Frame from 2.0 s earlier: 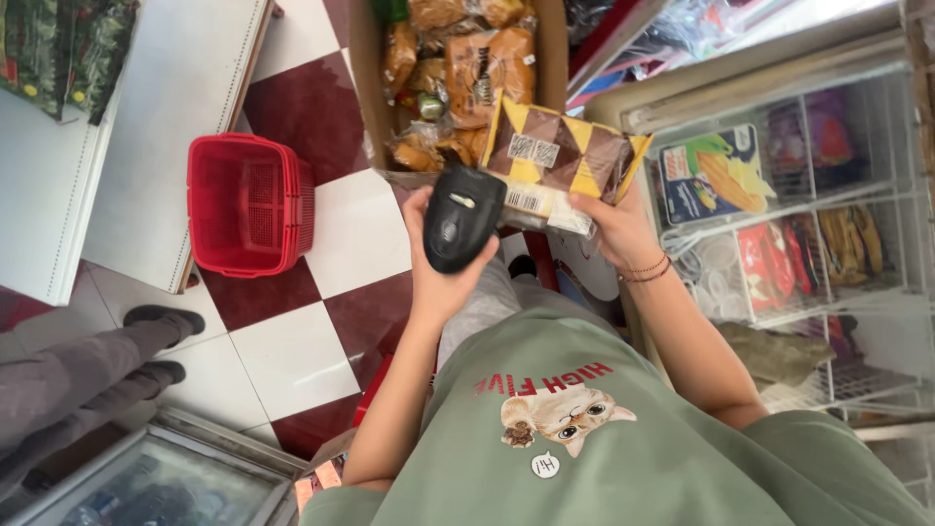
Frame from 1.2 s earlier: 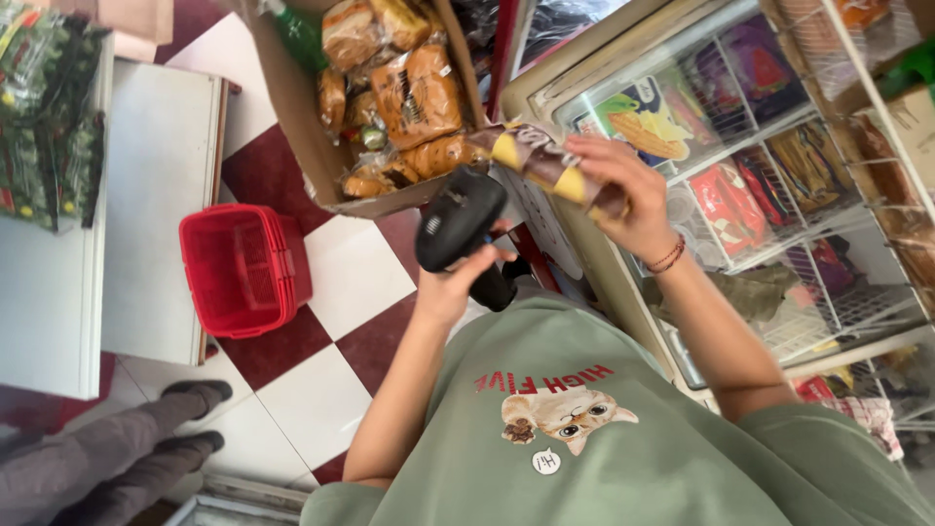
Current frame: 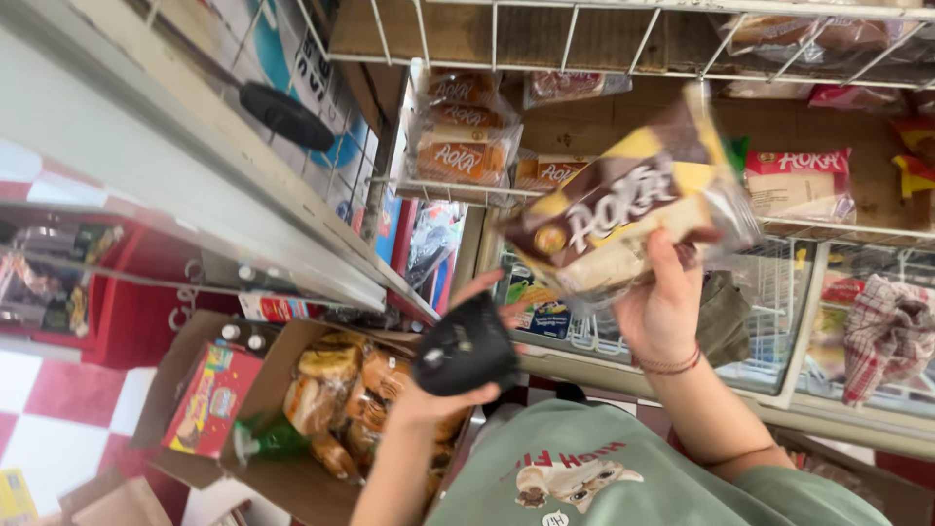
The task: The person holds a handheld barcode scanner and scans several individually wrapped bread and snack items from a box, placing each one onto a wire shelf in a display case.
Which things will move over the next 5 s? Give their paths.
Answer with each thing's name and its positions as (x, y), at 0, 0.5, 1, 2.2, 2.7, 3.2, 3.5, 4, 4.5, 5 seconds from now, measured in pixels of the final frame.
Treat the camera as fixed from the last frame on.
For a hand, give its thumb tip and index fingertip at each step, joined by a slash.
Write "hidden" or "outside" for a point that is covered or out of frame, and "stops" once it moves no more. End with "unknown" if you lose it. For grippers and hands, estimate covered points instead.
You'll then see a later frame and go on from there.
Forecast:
black handheld barcode scanner: (465, 351) (521, 301) (497, 249) outside outside outside outside (589, 182) (449, 375) (413, 413)
brown and yellow Aoka bread packet: (628, 212) (640, 203) (679, 107) outside outside outside outside hidden hidden hidden
large bag of golden buns with black lettering: (386, 386) (386, 386) (386, 386) (386, 386) (386, 386) (386, 386) (386, 386) (386, 386) (386, 386) (409, 371)
left hand: (497, 393)/(493, 288) (553, 355)/(552, 283) (554, 300)/(529, 194) (709, 13)/outside (708, 26)/outside outside (676, 14)/outside (596, 224)/(574, 172) (472, 386)/(444, 373) (428, 406)/(424, 410)
right hand: (659, 240)/(658, 202) (691, 245)/(688, 201) (749, 194)/(788, 125) outside outside outside outside (876, 74)/(879, 29) (473, 335)/(460, 330) (444, 367)/(426, 340)

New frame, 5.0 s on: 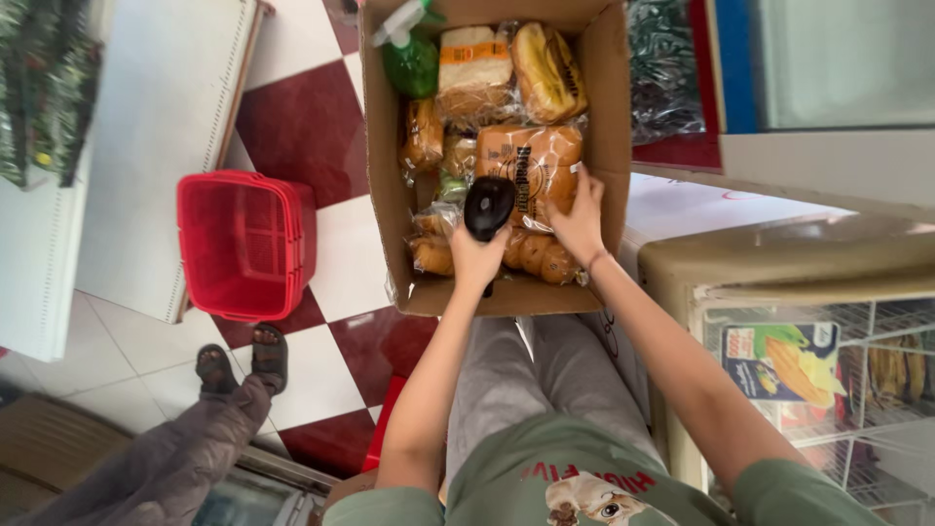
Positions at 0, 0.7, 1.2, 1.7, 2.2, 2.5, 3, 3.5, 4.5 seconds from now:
black handheld barcode scanner: (488, 207) (493, 190) (477, 192) (470, 198) (479, 188) (485, 185) (498, 193) (495, 225) (399, 309)
orange Aoka bread roll packet: hidden hidden (565, 148) (565, 148) (565, 148) (565, 148) (568, 165) (550, 199) (459, 330)
large bag of golden buns with black lettering: (529, 169) (529, 154) (482, 146) (465, 144) (473, 132) (477, 129) (487, 135) (495, 160) (495, 160)
left hand: (508, 226)/(498, 218) (509, 212)/(503, 210) (490, 216)/(468, 180) (482, 222)/(471, 194) (490, 214)/(480, 187) (495, 212)/(486, 184) (506, 220)/(495, 191) (516, 256)/(509, 231) (440, 344)/(434, 273)
right hand: (546, 204)/(568, 164) (528, 177)/(552, 170) (522, 184)/(503, 178) (546, 183)/(553, 181) (575, 191)/(562, 191) (585, 183)/(568, 183) (578, 191)/(568, 188) (583, 233)/(589, 244) (544, 340)/(535, 264)

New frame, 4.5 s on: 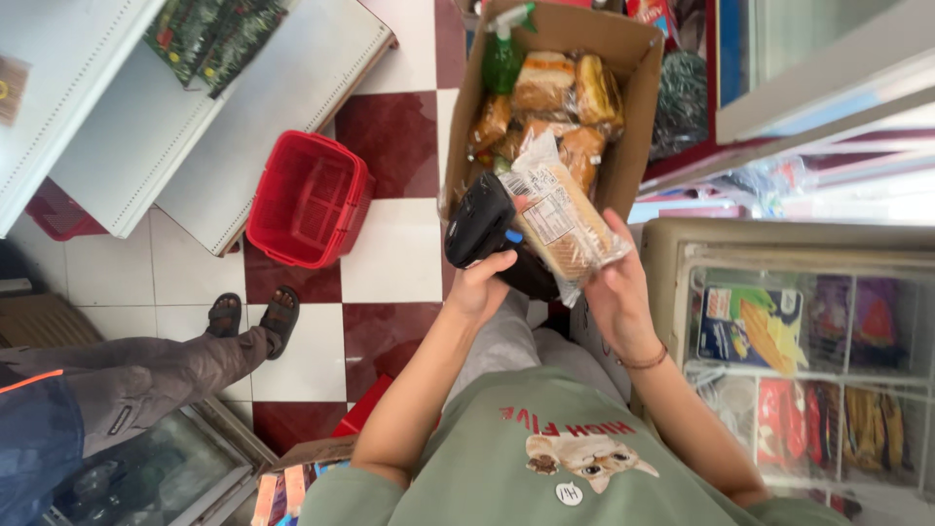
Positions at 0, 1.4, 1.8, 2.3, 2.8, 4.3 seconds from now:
black handheld barcode scanner: (482, 224) (555, 226) (637, 217) (701, 229) (726, 321) outside
orange Aoka bread roll packet: (562, 216) (720, 205) (819, 242) (857, 360) outside outside
left hand: (512, 260)/(518, 202) (569, 266)/(565, 226) (645, 283)/(682, 215) (677, 283)/(716, 243) (690, 367)/(726, 341) (909, 455)/outside
right hand: (603, 277)/(600, 220) (678, 245)/(728, 199) (718, 282)/(712, 277) (747, 335)/(836, 306) (838, 436)/(873, 431) (921, 503)/outside

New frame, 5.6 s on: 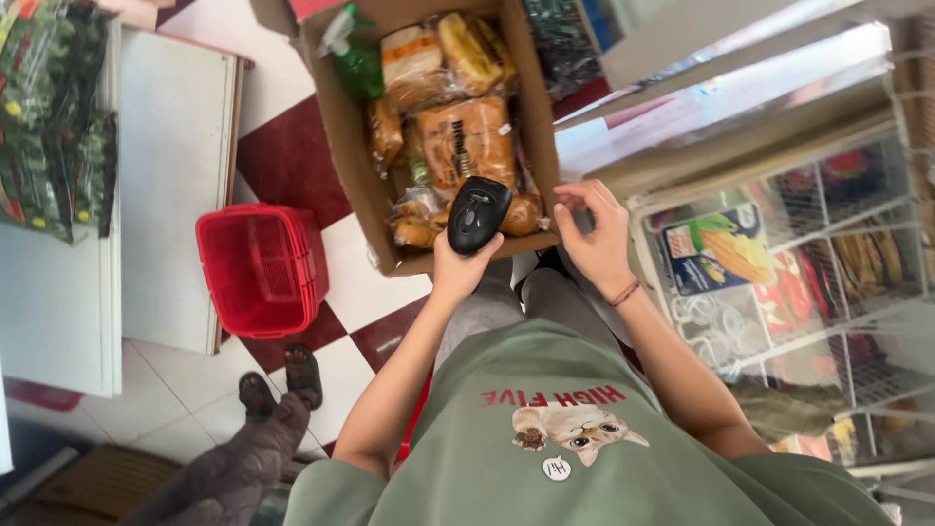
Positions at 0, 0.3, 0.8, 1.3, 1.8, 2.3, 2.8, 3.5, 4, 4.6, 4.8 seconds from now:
black handheld barcode scanner: (478, 215) (424, 191) (395, 156) (425, 156) (418, 147) (417, 140) (430, 126) (493, 102) stops
large bag of golden buns with black lettering: (467, 143) (467, 143) (481, 148) (425, 141) (408, 113) (404, 99) (415, 71) (447, 92) (464, 94) stops
clear snack bag with red label: hidden hidden hidden (468, 167) (480, 166) (475, 162) (526, 116) (530, 134) (535, 137) (526, 147) (527, 136)
left hand: (500, 238)/(489, 223) (455, 209)/(445, 202) (425, 176)/(420, 180) (450, 188)/(445, 180) (440, 180)/(399, 163) (441, 174)/(400, 158) (447, 164)/(419, 139) (487, 159)/(476, 123) (440, 132)/(440, 136) (434, 141)/(429, 142) (426, 147)/(426, 153)
right hand: (562, 206)/(560, 190) (490, 183)/(486, 171) (497, 141)/(530, 138) (469, 187)/(468, 188) (482, 165)/(518, 141) (467, 166)/(489, 140) (526, 104)/(536, 95) (533, 133)/(528, 124) (535, 135)/(532, 126) (527, 144)/(525, 135) (525, 137)/(524, 126)

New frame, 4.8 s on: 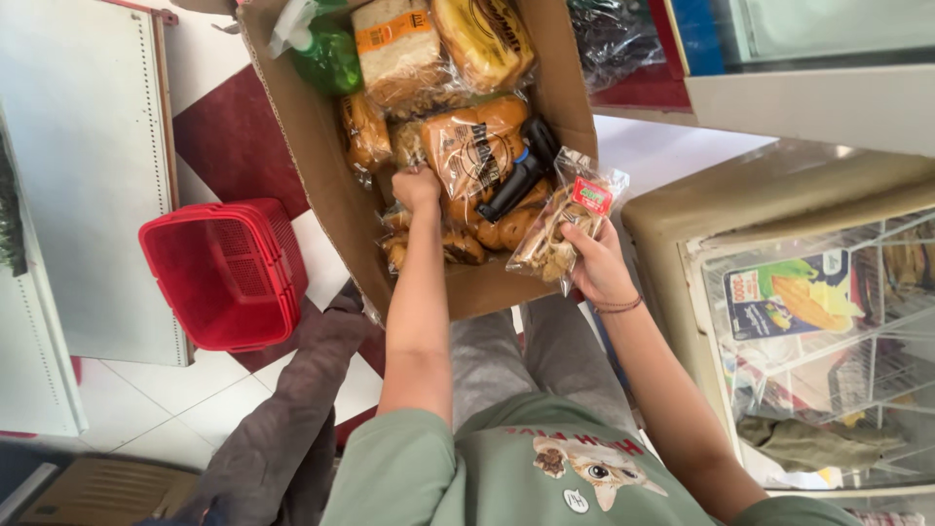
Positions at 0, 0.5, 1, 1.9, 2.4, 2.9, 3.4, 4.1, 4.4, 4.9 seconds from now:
clear snack bag with red label: (567, 219) (571, 220) (667, 310) (699, 405) (711, 364) (707, 396) (699, 408) (718, 425) (731, 420) (728, 397)
clear snack bag with red label: (411, 146) (423, 150) (594, 330) (715, 468) (686, 419) (663, 410) (658, 396) (719, 407) (704, 395) (738, 381)
left hand: (426, 169)/(426, 175) (413, 175)/(409, 183) (566, 299)/(592, 293) (770, 421)/(752, 430) (702, 346)/(707, 356) (663, 344)/(679, 337) (672, 339)/(685, 336) (704, 468)/(741, 378) (704, 458)/(722, 373) (735, 458)/(742, 333)
right hand: (565, 226)/(563, 204) (564, 233)/(571, 204) (675, 333)/(652, 268) (754, 423)/(733, 364) (763, 367)/(709, 327) (773, 395)/(689, 346) (762, 418)/(692, 359) (781, 439)/(733, 381) (791, 438)/(734, 378) (742, 445)/(731, 357)

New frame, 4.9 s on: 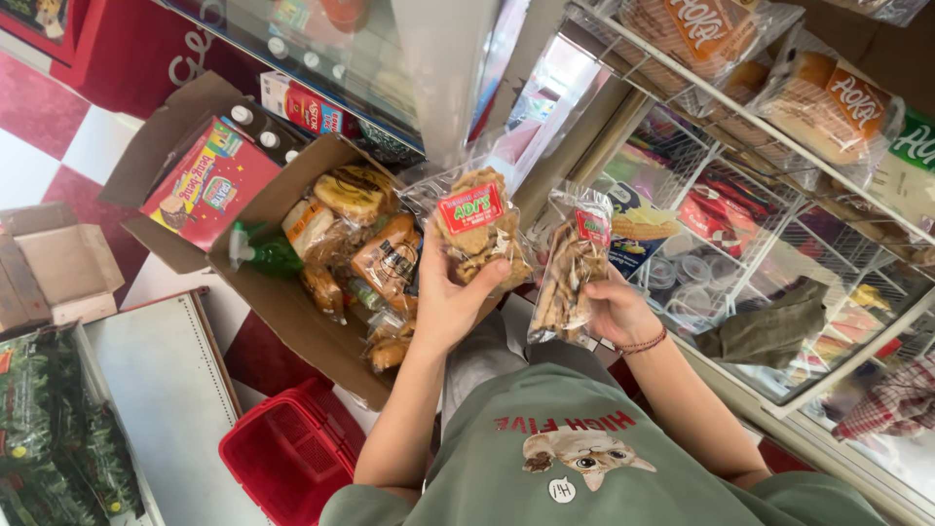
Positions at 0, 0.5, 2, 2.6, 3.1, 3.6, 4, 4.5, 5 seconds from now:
clear snack bag with red label: (571, 269) (593, 272) (465, 271) (469, 250) (520, 238) (599, 224) (650, 229) (872, 339) outside
clear snack bag with red label: (473, 222) (507, 235) (378, 312) (369, 308) (429, 270) (502, 241) (533, 220) (675, 212) outside
left hand: (508, 265)/(463, 200) (532, 292)/(497, 213) (409, 347)/(357, 307) (391, 345)/(345, 296) (436, 323)/(396, 234) (499, 311)/(472, 200) (517, 310)/(491, 177) (649, 337)/(659, 198) outside
right hand: (588, 287)/(559, 246) (599, 300)/(591, 247) (483, 305)/(465, 270) (479, 287)/(470, 246) (522, 284)/(518, 231) (574, 290)/(590, 228) (614, 287)/(643, 234) (788, 365)/(846, 335) outside

